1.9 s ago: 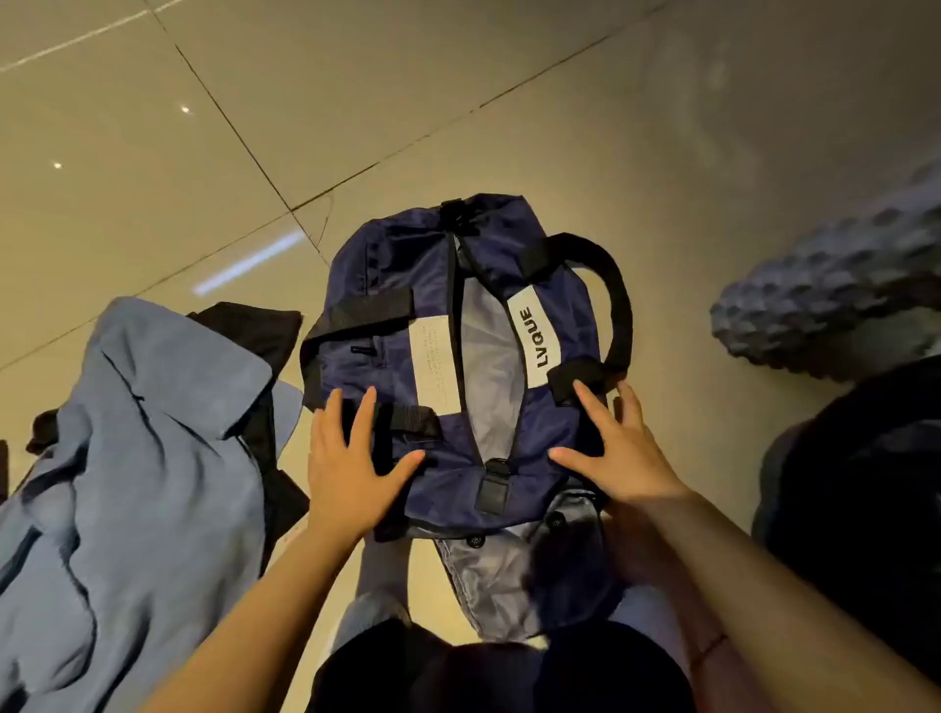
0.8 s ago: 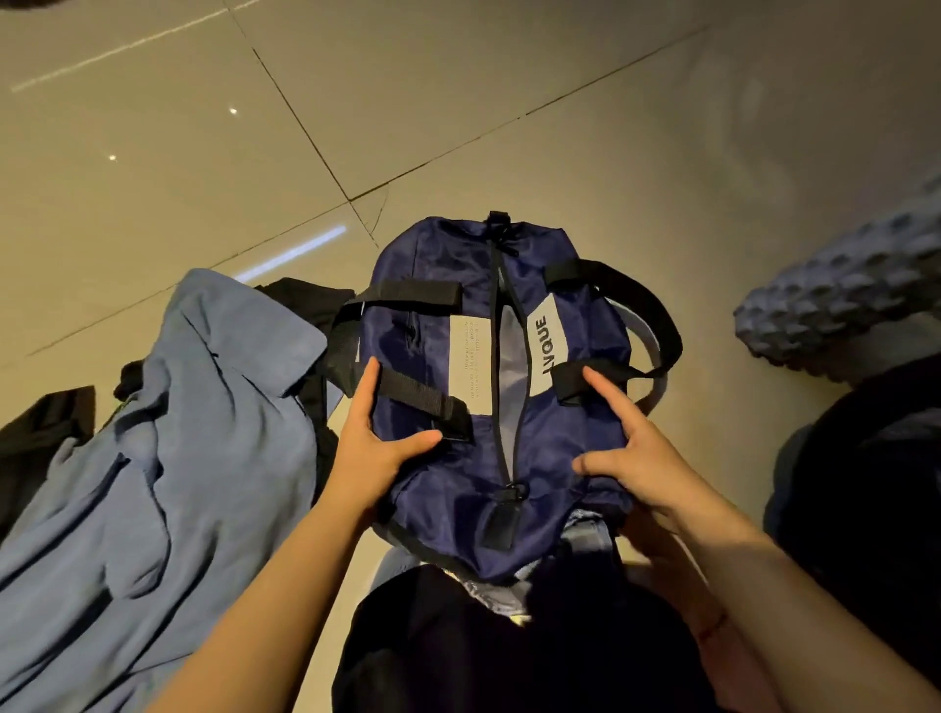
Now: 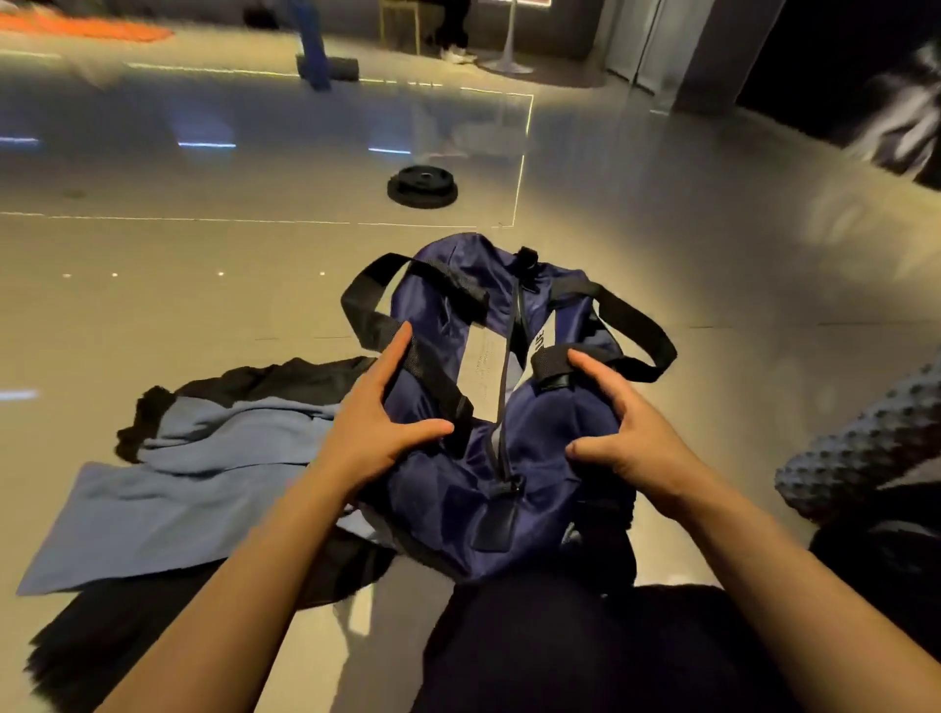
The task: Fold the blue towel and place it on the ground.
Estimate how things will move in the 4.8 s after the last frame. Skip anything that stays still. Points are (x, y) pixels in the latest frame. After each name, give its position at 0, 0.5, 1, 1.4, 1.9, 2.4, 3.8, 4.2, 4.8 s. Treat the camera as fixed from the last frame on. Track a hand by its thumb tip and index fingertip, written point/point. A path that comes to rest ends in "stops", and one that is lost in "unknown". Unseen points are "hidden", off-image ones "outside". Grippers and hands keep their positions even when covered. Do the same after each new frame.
navy duffel bag: (497, 404) (179, 450) outside outside outside stops
blue towel: (191, 485) (191, 485) (191, 485) (191, 485) (191, 485) (191, 485) (191, 485) (359, 431) (368, 387)
left hand: (454, 421)/(412, 315) outside outside outside outside outside (265, 475)/(251, 463) (254, 447)/(249, 449) (266, 350)/(270, 347)
right hand: (571, 449)/(568, 348) (84, 597)/outside outside outside outside outside (432, 435)/(416, 411) (435, 412)/(429, 412) (431, 309)/(424, 311)

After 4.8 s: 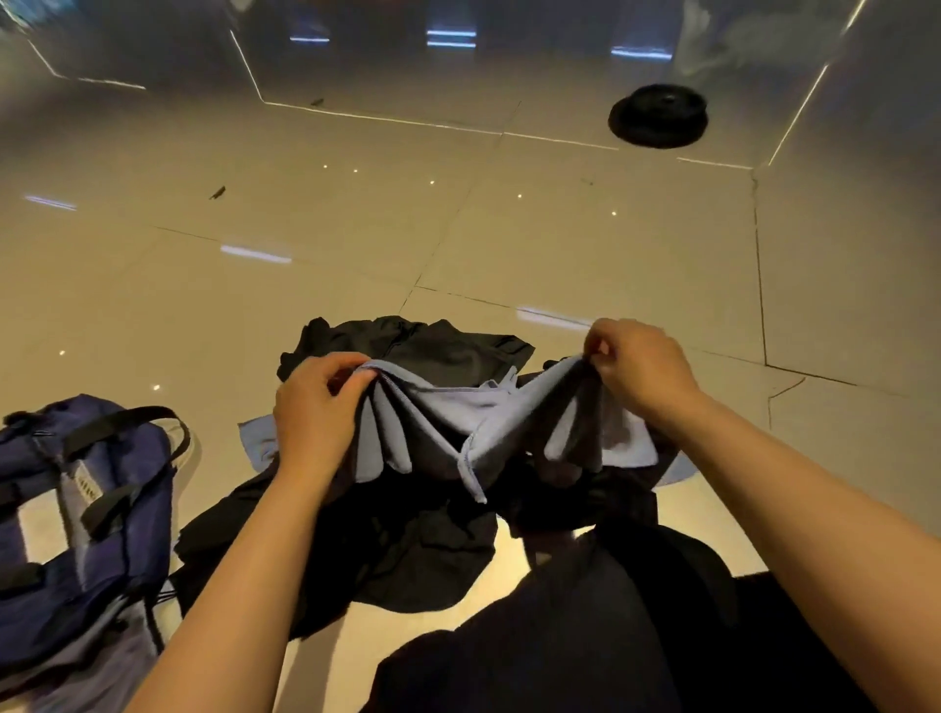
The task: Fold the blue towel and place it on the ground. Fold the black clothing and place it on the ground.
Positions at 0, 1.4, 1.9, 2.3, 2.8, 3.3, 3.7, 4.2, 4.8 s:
blue towel: (485, 419) outside outside outside stops
black shorts: (397, 515) (397, 515) (397, 515) (397, 515) (397, 515) (397, 515) (397, 515) (397, 515) (363, 442)
left hand: (364, 365)/(373, 360) outside outside outside (812, 467)/(821, 460) (332, 492)/(343, 474) (285, 563)/(295, 531) (305, 465)/(305, 438) (355, 453)/(347, 455)
right hand: (596, 347)/(585, 344) outside outside outside (912, 509)/(870, 464) (512, 548)/(508, 531) (376, 541)/(385, 511) (397, 484)/(412, 467) (395, 479)/(411, 448)

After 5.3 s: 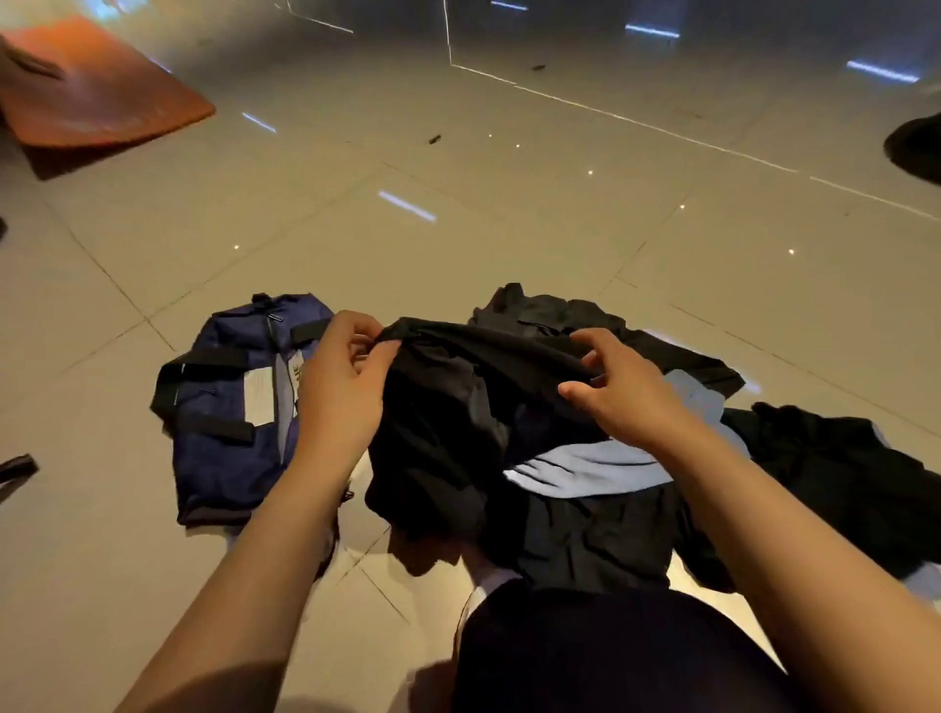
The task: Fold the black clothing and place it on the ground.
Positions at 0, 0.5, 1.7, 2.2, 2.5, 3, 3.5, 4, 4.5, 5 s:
black shorts: (456, 426) (449, 453) stops
blue towel: (610, 463) (610, 463) (610, 463) (673, 420) (894, 518) outside outside stops
black shorts: (588, 522) (588, 522) (588, 522) (588, 522) (588, 522) (588, 522) (588, 522) (588, 522) (652, 431) (575, 357)
black shirt: (831, 478) (831, 478) (831, 478) (831, 478) (831, 478) (831, 478) (831, 478) (831, 478) (781, 500) (752, 400)
left hand: (393, 333)/(386, 332) (261, 520)/(245, 485) (567, 448)/(561, 431) (717, 383)/(731, 384) outside outside outside (599, 426)/(583, 386) (592, 388)/(585, 384) (531, 242)/(544, 227)
right hand: (558, 381)/(568, 329) (440, 529)/(439, 464) (645, 454)/(638, 423) (785, 421)/(783, 418) outside outside outside (808, 515)/(826, 498) (862, 474)/(862, 475) (906, 254)/(887, 242)

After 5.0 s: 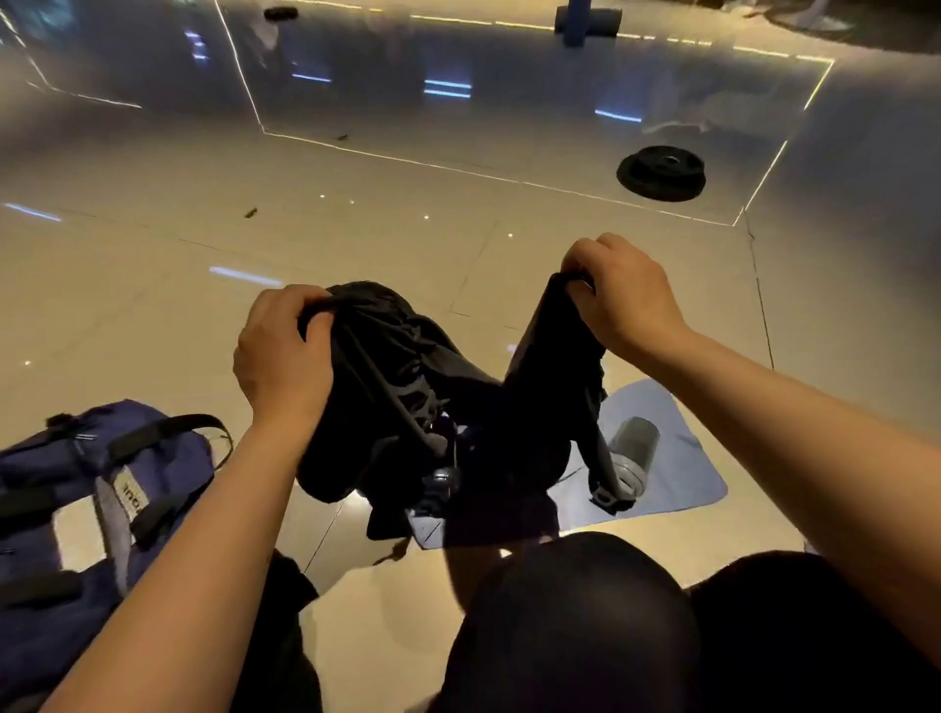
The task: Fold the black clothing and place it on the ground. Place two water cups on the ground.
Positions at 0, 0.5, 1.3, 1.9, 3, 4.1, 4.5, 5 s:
black shorts: (382, 397) (95, 674) (261, 612) stops
black shirt: (551, 390) (291, 460) (363, 626) (363, 626) hidden hidden hidden hidden
black shaker bottle: (438, 478) (438, 478) (438, 478) (438, 478) (539, 438) (663, 367) outside outside
gray shaker bottle: (628, 460) (628, 460) (628, 460) (628, 460) (594, 445) (797, 374) outside outside
left hand: (317, 310)/(326, 295) outside (293, 517)/(298, 509) (486, 412)/(489, 410) (539, 454)/(533, 439) (636, 417)/(606, 354) (898, 460)/(848, 368) outside
right hand: (574, 271)/(565, 264) (158, 315)/(162, 299) (390, 501)/(393, 492) (660, 451)/(649, 440) (595, 475)/(599, 430) (773, 415)/(801, 335) outside outside

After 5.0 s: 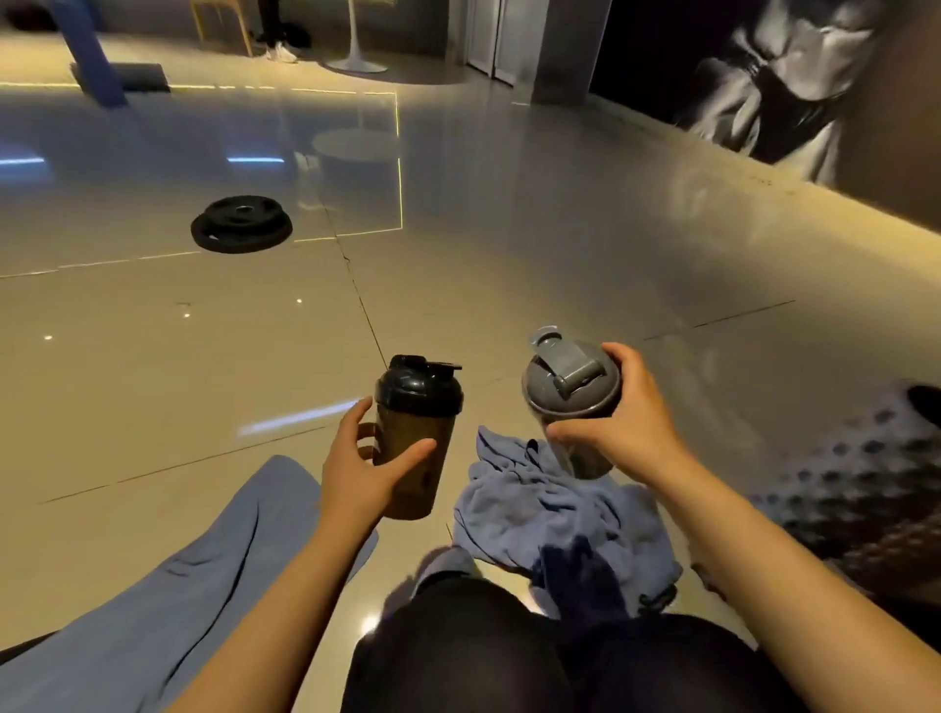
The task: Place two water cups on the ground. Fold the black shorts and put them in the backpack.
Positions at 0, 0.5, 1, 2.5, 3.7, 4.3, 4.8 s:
black shaker bottle: (413, 437) (447, 381) (460, 390) (459, 407) stops
gray shaker bottle: (573, 397) (527, 375) (511, 388) (507, 396) stops
blue towel: (176, 610) (176, 610) (176, 610) (176, 610) (255, 561) (592, 517) (558, 569)
left hand: (438, 443)/(379, 396) (456, 400)/(428, 372) (472, 419)/(445, 392) outside (175, 532)/(182, 523) (553, 481)/(554, 472) (480, 557)/(481, 558)
right hand: (547, 435)/(589, 352) (510, 387)/(546, 358) (494, 404)/(528, 374) (335, 647)/(326, 632) (339, 474)/(337, 471) (675, 479)/(668, 475) (595, 521)/(593, 514)

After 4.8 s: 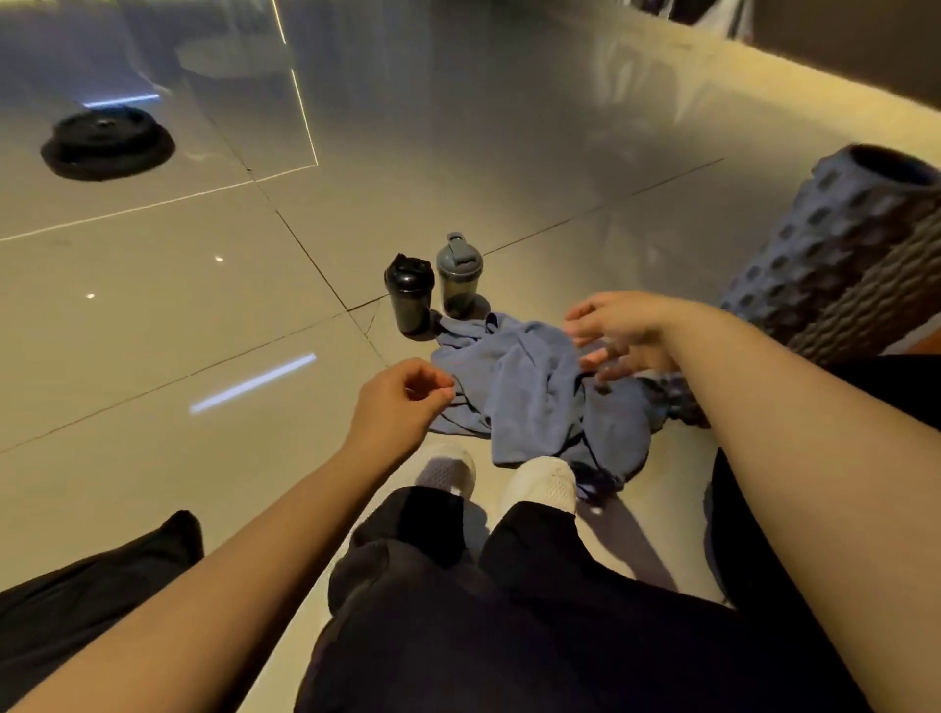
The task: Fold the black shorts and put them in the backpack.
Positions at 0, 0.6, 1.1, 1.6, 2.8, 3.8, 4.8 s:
black shirt: hidden hidden outside outside outside (53, 607) (53, 607)
left hand: (451, 389)/(452, 389) outside unknown
right hand: (563, 333)/(560, 329) outside outside unknown

